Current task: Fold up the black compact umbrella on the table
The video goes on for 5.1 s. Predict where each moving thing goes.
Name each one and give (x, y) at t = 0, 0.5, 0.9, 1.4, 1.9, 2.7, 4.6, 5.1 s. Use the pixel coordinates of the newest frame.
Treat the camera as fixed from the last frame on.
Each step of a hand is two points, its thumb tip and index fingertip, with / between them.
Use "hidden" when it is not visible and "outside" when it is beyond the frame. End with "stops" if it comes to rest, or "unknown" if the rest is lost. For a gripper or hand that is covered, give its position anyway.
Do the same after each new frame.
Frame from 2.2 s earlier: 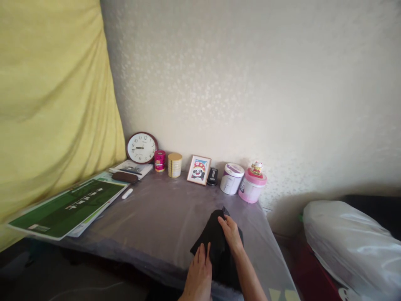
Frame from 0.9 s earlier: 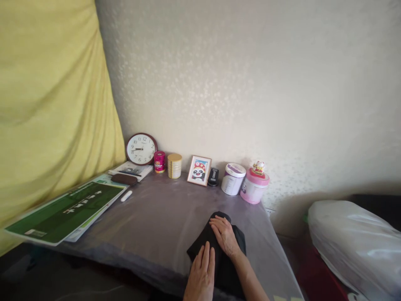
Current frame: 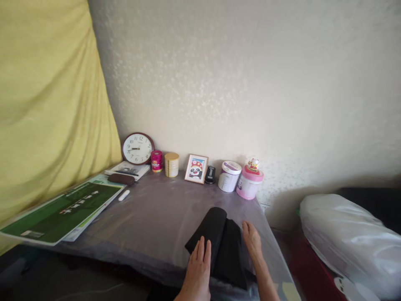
black compact umbrella: (215, 242) (215, 241) (215, 242) (216, 242) (212, 240) (211, 239) (225, 240) (217, 238)
left hand: (200, 292)/(210, 242) (197, 281)/(204, 239) (197, 282)/(205, 240) (199, 288)/(207, 242) (199, 287)/(204, 245) (205, 280)/(209, 242) (197, 261)/(203, 231) (200, 266)/(201, 235)
right hand: (244, 223)/(240, 224) (240, 229)/(238, 236) (239, 232)/(240, 240) (228, 214)/(227, 223) (211, 211)/(211, 209) (206, 227)/(200, 226) unknown

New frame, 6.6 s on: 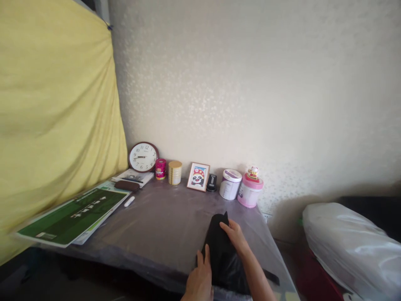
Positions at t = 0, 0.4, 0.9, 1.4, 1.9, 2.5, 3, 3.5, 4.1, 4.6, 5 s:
left hand: (204, 294)/(207, 247) (202, 291)/(205, 253) (209, 282)/(214, 250) (202, 271)/(212, 251) (201, 298)/(212, 249) (199, 296)/(210, 249) (204, 297)/(209, 253) (201, 287)/(201, 255) (212, 275)/(211, 259) (211, 278)/(210, 248) (212, 279)/(209, 249)
right hand: (220, 222)/(220, 226) (212, 224)/(212, 224) (208, 231)/(203, 233) (213, 217)/(209, 218) (244, 232)/(241, 232) (238, 238)/(235, 243) (214, 222)/(212, 222) (207, 225)/(207, 224) (205, 231)/(201, 236) (211, 233)/(206, 231) (216, 214)/(213, 212)

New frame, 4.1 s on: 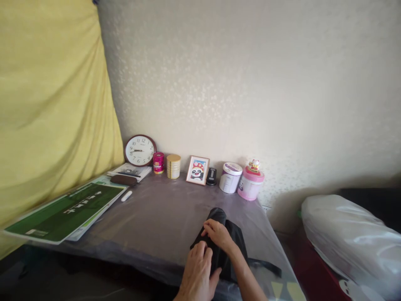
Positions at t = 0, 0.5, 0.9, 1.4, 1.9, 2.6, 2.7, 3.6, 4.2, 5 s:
left hand: (214, 269)/(212, 253) (213, 271)/(211, 242) (213, 272)/(210, 242) (211, 277)/(210, 241) (201, 282)/(208, 239) (202, 282)/(208, 239) (202, 283)/(208, 240) (205, 286)/(208, 249) (211, 279)/(213, 246) (202, 280)/(209, 243)
right hand: (206, 225)/(201, 229) (212, 227)/(206, 225) (217, 207)/(213, 205) (228, 213)/(226, 210) (232, 240)/(229, 234) (239, 231)/(239, 240) (239, 230)/(238, 240) (214, 214)/(216, 212) (208, 220)/(206, 224) (213, 213)/(208, 215)

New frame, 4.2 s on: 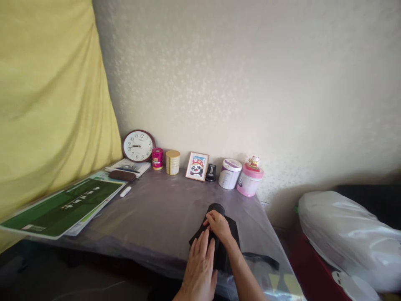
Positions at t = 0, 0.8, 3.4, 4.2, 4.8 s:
left hand: (211, 272)/(213, 240) (202, 273)/(208, 237) (206, 269)/(203, 232) (207, 274)/(203, 237) (203, 271)/(200, 235)
right hand: (208, 215)/(206, 219) (213, 209)/(208, 210) (244, 225)/(238, 227) (215, 215)/(215, 215) (208, 213)/(204, 221)

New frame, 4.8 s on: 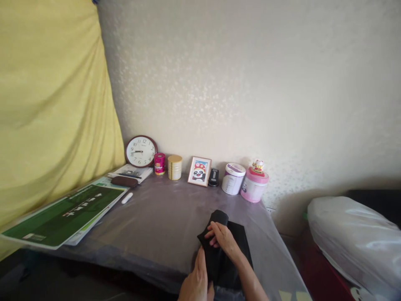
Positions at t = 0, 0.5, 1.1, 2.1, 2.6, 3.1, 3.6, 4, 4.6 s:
left hand: (207, 287)/(203, 246) (214, 279)/(211, 246) (201, 284)/(206, 247) (201, 292)/(207, 247) (202, 293)/(207, 247) (202, 296)/(206, 248) (203, 289)/(201, 242) (203, 287)/(203, 249) (201, 289)/(201, 249)
right hand: (211, 222)/(207, 231) (208, 229)/(204, 238) (210, 219)/(206, 223) (241, 240)/(242, 235) (233, 236)/(232, 236) (214, 228)/(214, 227) (207, 227)/(204, 235) (204, 236)/(200, 241) (213, 214)/(209, 215)

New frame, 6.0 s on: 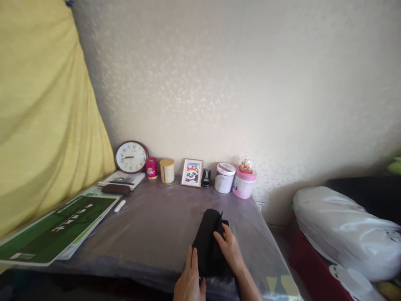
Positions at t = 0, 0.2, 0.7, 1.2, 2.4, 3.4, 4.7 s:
left hand: (196, 282)/(195, 250) (197, 282)/(195, 249) (198, 281)/(194, 249) (197, 271)/(193, 245) (195, 286)/(197, 244) (195, 282)/(195, 244) (194, 277)/(191, 243)
right hand: (217, 232)/(217, 224) (208, 228)/(210, 220) (200, 230)/(198, 230) (199, 232)/(195, 239) (217, 212)/(214, 209) (212, 233)/(213, 227) (195, 237)/(192, 236)

